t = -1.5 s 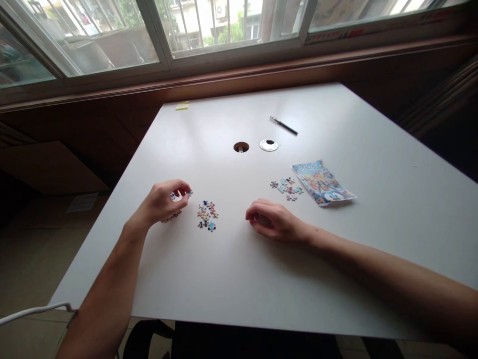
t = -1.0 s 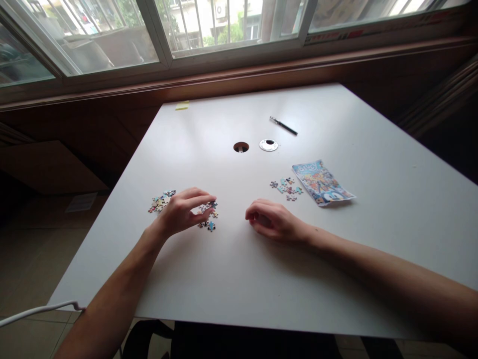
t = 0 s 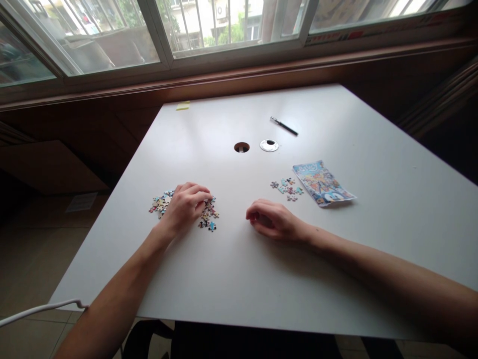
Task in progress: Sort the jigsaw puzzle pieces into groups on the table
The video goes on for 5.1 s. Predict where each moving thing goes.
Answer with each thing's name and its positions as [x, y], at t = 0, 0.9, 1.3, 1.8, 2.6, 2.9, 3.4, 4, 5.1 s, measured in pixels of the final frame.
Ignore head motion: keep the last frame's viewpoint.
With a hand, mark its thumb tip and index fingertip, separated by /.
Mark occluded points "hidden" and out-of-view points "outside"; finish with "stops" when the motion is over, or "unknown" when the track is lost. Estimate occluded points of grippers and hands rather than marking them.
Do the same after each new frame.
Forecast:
pale blue puzzle piece: hidden hidden [179, 199] [195, 186] [206, 191] [202, 197] stops
left hand: [204, 199]/[213, 201] [176, 200]/[177, 202] [177, 199]/[177, 202] [192, 189]/[196, 187] [206, 194]/[203, 187] [201, 196]/[202, 194] [200, 196]/[203, 195] [201, 204]/[202, 205] [177, 188]/[176, 190]

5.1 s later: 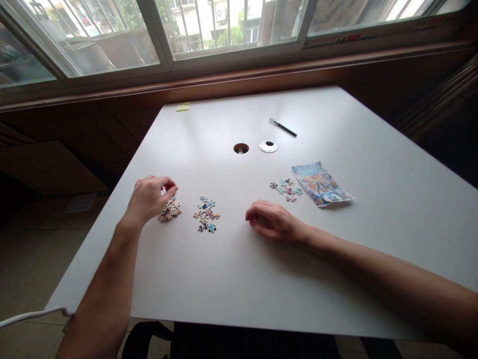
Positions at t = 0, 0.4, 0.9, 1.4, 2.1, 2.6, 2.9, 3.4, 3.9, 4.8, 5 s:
dark blue puzzle piece: hidden [173, 200] [199, 193] [205, 198] [219, 207] stops
blue-green puzzle piece: hidden hidden hidden hidden hidden hidden hidden hidden hidden [168, 188] [179, 182]
left hand: [177, 189]/[176, 191] [177, 203]/[176, 203] [196, 197]/[195, 194] [202, 201]/[202, 196] [216, 208]/[219, 206] [210, 209]/[218, 211] [210, 209]/[217, 212] [169, 188]/[174, 189] [171, 190]/[172, 191] [168, 187]/[171, 187] [181, 182]/[186, 179]

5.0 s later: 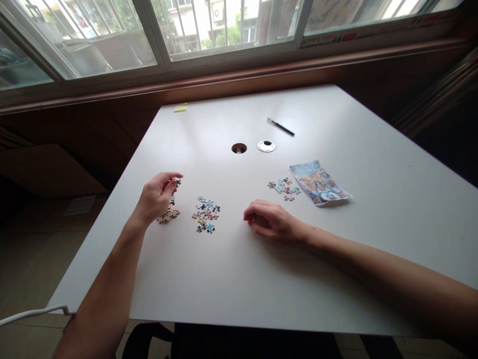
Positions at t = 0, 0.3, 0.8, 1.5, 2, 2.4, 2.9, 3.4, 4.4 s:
blue-green puzzle piece: [177, 182] [219, 207] [241, 223] [241, 224] [252, 205] [282, 194] hidden hidden hidden
multicolored puzzle piece: hidden hidden hidden hidden hidden hidden hidden [166, 194] [213, 193]
left hand: [179, 183]/[184, 180] [218, 206]/[219, 202] [239, 227]/[234, 219] [239, 228]/[227, 229] [232, 222]/[223, 224] [223, 214]/[218, 220] [160, 176]/[158, 178] [169, 193]/[169, 194] [213, 192]/[214, 191]
right hand: [253, 223]/[248, 223] [252, 222]/[247, 222] [248, 225]/[247, 222] [250, 225]/[248, 226] [261, 204]/[261, 207] [286, 195]/[287, 196] [277, 193]/[281, 194] [263, 224]/[268, 224] [262, 222]/[265, 221]

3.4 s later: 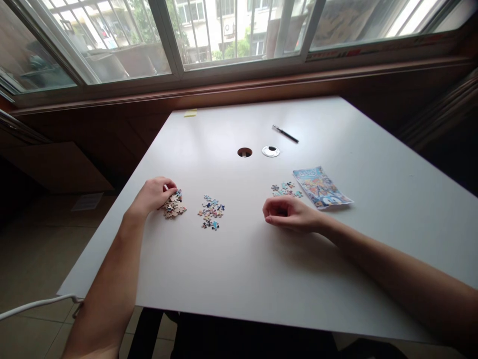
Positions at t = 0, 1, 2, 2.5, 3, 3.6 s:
multicolored puzzle piece: [175, 191] [219, 192] [218, 196] stops
light blue patterned puzzle piece: hidden hidden hidden [183, 190] [218, 200] [244, 223]
left hand: [178, 189]/[177, 191] [220, 190]/[220, 190] [183, 192]/[183, 190] [184, 190]/[184, 189] [216, 205]/[218, 194] [242, 232]/[247, 217]
right hand: [267, 221]/[271, 222] [265, 220]/[268, 219] [264, 216]/[268, 218] [263, 217]/[267, 218] [262, 217]/[263, 217] [254, 224]/[252, 225]

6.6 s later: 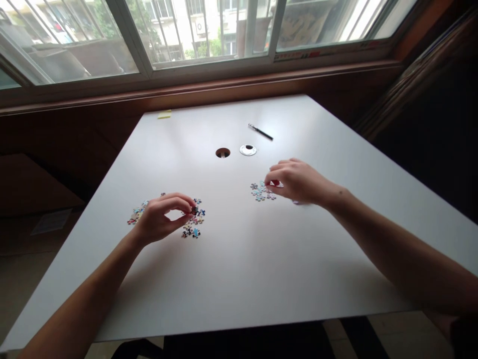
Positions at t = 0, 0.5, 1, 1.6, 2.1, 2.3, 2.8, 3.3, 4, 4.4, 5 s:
dark patterned puzzle piece: [193, 210] [196, 210] [207, 213] [227, 232] [231, 231] [247, 188] [266, 196] [267, 197] hidden hidden hidden
sky blue puzzle piece: hidden [254, 209] [215, 225] hidden hidden hidden hidden hidden [214, 226] stops
dark red and blue puzzle piece: [165, 196] [165, 196] [165, 196] [165, 196] [165, 196] [165, 196] [165, 196] [165, 196] [165, 196] [156, 198] [190, 200]
left hand: [193, 218]/[192, 215] [194, 217]/[193, 216] [200, 219]/[208, 218] [218, 236]/[228, 239] [219, 237]/[231, 238] [212, 230]/[223, 231] [209, 228]/[218, 230] [209, 229]/[218, 232] [161, 199]/[165, 194] [162, 200]/[160, 196] [186, 204]/[186, 197]
right hand: [270, 187]/[272, 193] [261, 207]/[265, 211] [233, 234]/[220, 219] [231, 233]/[228, 229] [235, 229]/[235, 230] [249, 191]/[248, 195] [267, 195]/[271, 198] [269, 194]/[271, 196] [269, 198]/[273, 200] [270, 197]/[275, 199] [263, 201]/[265, 204]

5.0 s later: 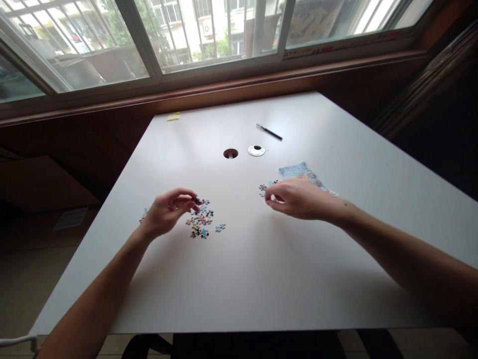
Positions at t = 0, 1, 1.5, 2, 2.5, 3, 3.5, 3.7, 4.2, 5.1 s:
dark red and blue puzzle piece: [198, 201] [231, 235] [269, 188] [267, 199] [265, 201] [265, 201] [265, 201] [265, 201] [265, 201] hidden
small dark puzzle piece: hidden [172, 206] [172, 206] [172, 206] hidden hidden hidden [168, 200] [169, 203] [229, 234]
left hand: [194, 205]/[194, 198] [230, 244]/[228, 230] [219, 230]/[221, 230] [218, 229]/[220, 230] [181, 197]/[182, 198] [171, 204]/[170, 201] [173, 206]/[170, 201] [173, 206]/[168, 200] [173, 205]/[168, 203] [226, 240]/[229, 243]
right hand: [272, 202]/[273, 206] [242, 233]/[240, 234] [276, 188]/[278, 189] [276, 200]/[275, 201] [275, 200]/[274, 201] [271, 195]/[272, 198] [272, 197]/[271, 200] [271, 197]/[271, 201] [270, 198]/[270, 202] [255, 260]/[229, 248]

